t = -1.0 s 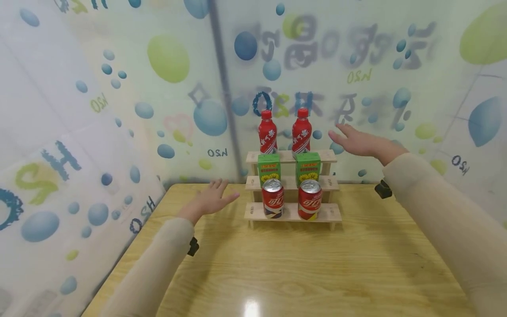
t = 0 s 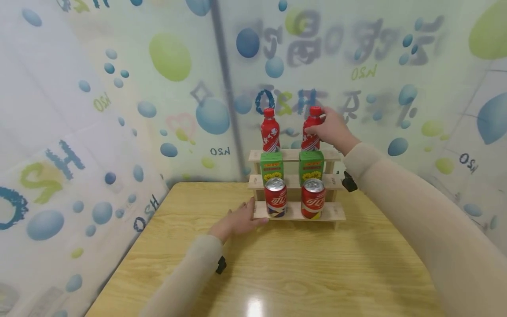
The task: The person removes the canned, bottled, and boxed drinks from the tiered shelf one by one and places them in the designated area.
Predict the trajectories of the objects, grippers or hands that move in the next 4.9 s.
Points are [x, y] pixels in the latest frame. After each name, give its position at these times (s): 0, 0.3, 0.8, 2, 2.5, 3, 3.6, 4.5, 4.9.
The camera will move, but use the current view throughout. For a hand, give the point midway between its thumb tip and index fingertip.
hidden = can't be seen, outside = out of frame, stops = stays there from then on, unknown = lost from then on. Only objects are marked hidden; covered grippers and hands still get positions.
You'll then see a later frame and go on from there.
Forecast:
red plastic drink bottle: [312, 131] [344, 130] [368, 150] [358, 179] [346, 185] stops
red plastic drink bottle: [270, 133] [270, 133] [270, 133] [270, 133] [270, 133] [270, 133] [270, 134] [315, 117] [349, 143]
right hand: [308, 118] [340, 117] [365, 136] [361, 165] [350, 134] [286, 111] [263, 120] [311, 104] unknown

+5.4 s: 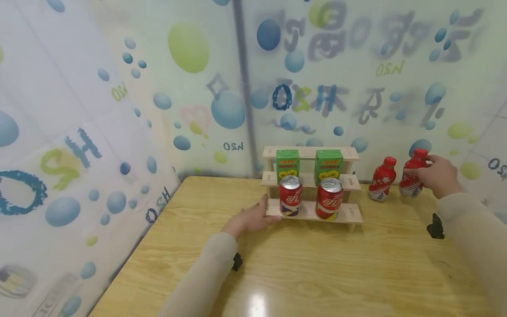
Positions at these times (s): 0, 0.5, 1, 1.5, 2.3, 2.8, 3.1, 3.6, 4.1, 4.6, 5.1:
red plastic drink bottle: [414, 174] [412, 181] [419, 186] [436, 186] stops
green drink carton: [329, 166] [329, 166] [329, 166] [329, 166] [329, 166] [329, 166] [331, 166] [349, 171] [390, 180] [391, 201] [390, 207]
right hand: [416, 160] [412, 169] [417, 172] [405, 133] [336, 143] [328, 152] [329, 154] [347, 155] [391, 165] [391, 188] [390, 193]

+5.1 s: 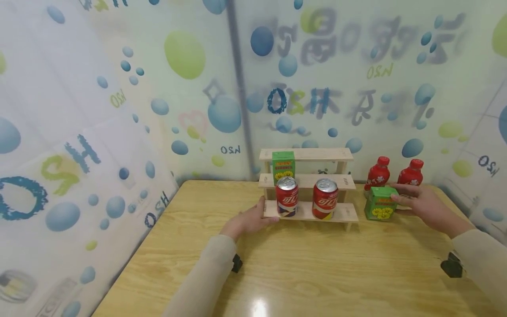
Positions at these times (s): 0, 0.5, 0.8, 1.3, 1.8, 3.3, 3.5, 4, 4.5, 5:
green drink carton: [284, 166] [284, 166] [284, 166] [284, 166] [284, 166] [301, 164] [313, 163] [341, 158] [389, 157] [427, 171]
right hand: [384, 192] [388, 179] [373, 152] [320, 140] [290, 146] [301, 150] [312, 149] [341, 144] [393, 142] [434, 154]

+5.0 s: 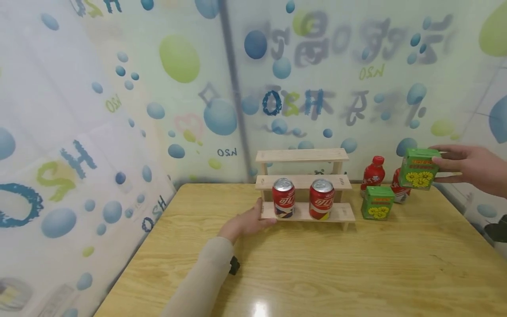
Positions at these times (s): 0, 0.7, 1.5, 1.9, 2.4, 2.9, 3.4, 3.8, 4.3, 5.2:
green drink carton: [419, 169] [414, 199] [415, 208] stops
red cola can with yellow patch: [321, 199] [321, 199] [321, 199] [321, 199] [321, 199] [321, 199] [331, 201] [348, 201] [369, 208] [382, 224]
right hand: [426, 153] [420, 185] [417, 186] [381, 161] [318, 182] [315, 189] [325, 188] [342, 189] [366, 196] [379, 210]

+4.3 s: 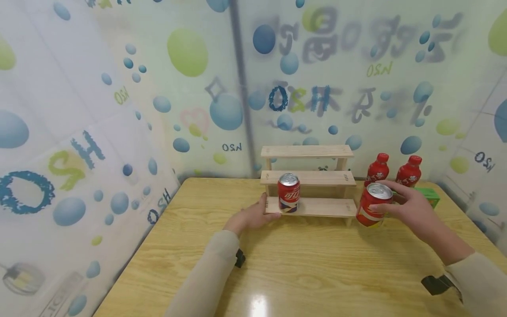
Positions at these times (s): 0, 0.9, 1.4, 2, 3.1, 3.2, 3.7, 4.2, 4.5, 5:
red cola can with yellow patch: [374, 204] [386, 220] stops
right hand: [371, 192] [383, 207] [383, 209] [377, 190] [292, 175] [288, 175] [281, 181] [281, 183] [282, 183] [288, 184]

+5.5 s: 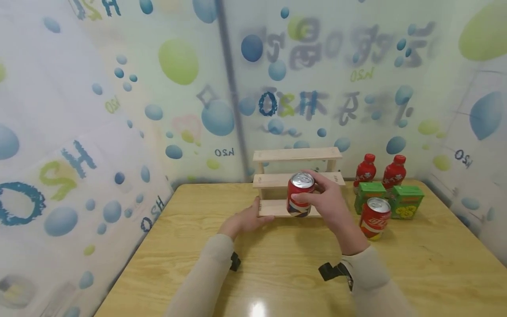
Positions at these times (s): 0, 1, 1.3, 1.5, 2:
red cola can with dark blue patch: [300, 195] [407, 184] [424, 194] [428, 204] [423, 220]
right hand: [295, 181] [404, 166] [424, 174] [428, 184] [424, 202]

